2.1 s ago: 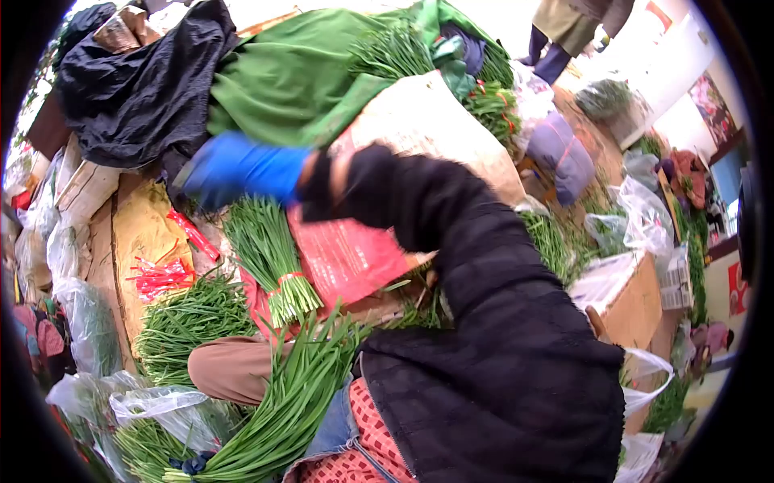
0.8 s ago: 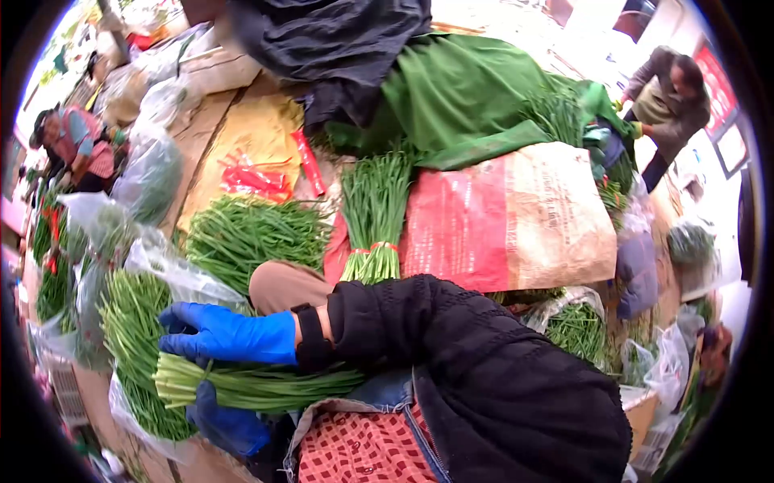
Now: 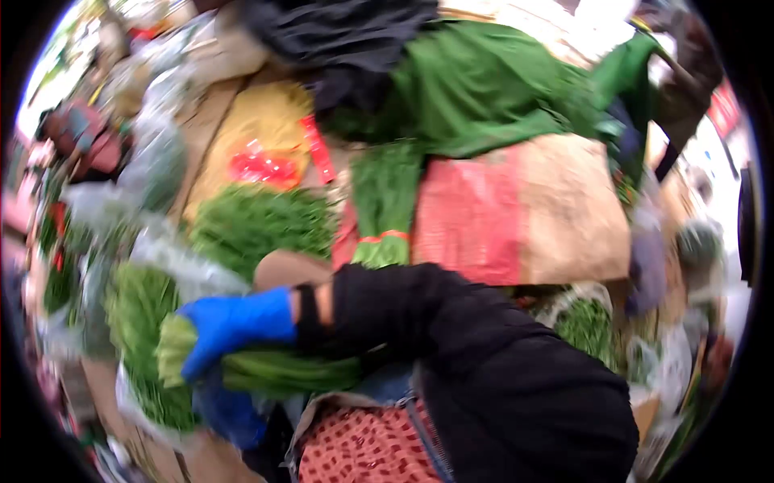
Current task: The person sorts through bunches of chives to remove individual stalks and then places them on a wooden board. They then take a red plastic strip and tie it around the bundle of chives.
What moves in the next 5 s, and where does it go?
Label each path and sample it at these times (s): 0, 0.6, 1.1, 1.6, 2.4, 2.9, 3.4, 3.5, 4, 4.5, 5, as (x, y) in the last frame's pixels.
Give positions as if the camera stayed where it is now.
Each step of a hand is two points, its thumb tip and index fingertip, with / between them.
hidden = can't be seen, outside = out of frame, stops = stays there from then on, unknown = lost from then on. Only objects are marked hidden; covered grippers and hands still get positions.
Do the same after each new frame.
bunch of trimmed chives: (254, 368) (238, 370) (267, 385) (275, 385) (278, 387) (280, 388) (284, 390) (264, 401) (230, 446) (218, 444) (215, 460)
handful of long chives: hidden (263, 323) (270, 353) (276, 345) (283, 346) (282, 349) (277, 326) (288, 282) (272, 152) (128, 298) (172, 348)
left hand: (218, 366)/(199, 354) (209, 353)/(195, 338) (227, 369)/(219, 349) (231, 370)/(221, 348) (230, 375)/(214, 352) (232, 374)/(213, 349) (202, 390)/(197, 378) (182, 401)/(178, 392) (168, 469)/(164, 463) (194, 462)/(204, 462) (200, 459)/(200, 449)
right hand: (192, 370)/(176, 336) (182, 339)/(175, 330) (192, 321)/(192, 316) (204, 311)/(202, 294) (208, 310)/(207, 297) (209, 313)/(209, 300) (195, 300)/(200, 300) (189, 256)/(193, 263) (127, 132)/(132, 138) (81, 326)/(81, 318) (131, 372)/(114, 352)

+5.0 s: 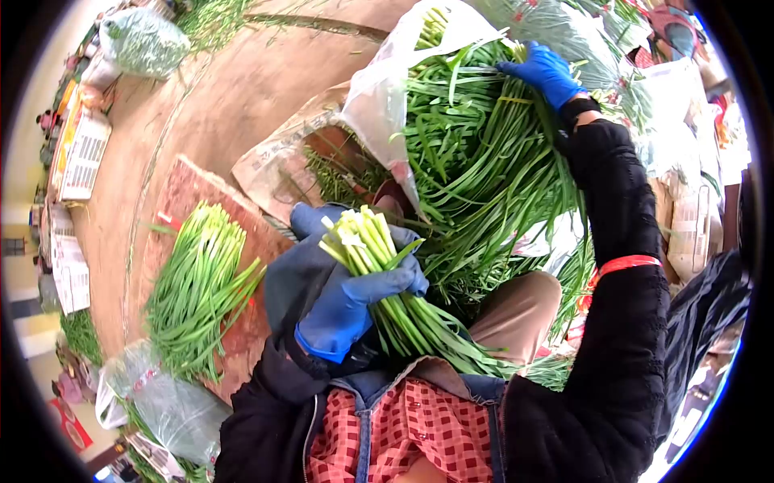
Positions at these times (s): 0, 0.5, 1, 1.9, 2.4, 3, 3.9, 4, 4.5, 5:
bunch of trimmed chives: (405, 308) (415, 386) (337, 362) (367, 357) (349, 358) (149, 419) (182, 298) (176, 293) (172, 292) (168, 303)
handful of long chives: (514, 151) (570, 135) stops
stack of aligned chives: (197, 287) (197, 287) (197, 287) (197, 287) (197, 287) (197, 287) (179, 293) (173, 294) (171, 296) (167, 308)
left hand: (408, 272)/(408, 235) (425, 346)/(431, 303) (285, 324)/(304, 272) (343, 316)/(350, 305) (309, 341)/(338, 268) unknown
right hand: (500, 62)/(525, 39) (296, 340)/(318, 289) (335, 382)/(327, 303) (411, 354)/(420, 341) (343, 385)/(352, 321) (327, 410)/(301, 372) (222, 267)/(222, 275) (212, 257)/(207, 260) (178, 269)/(173, 258) (218, 257)/(161, 227)

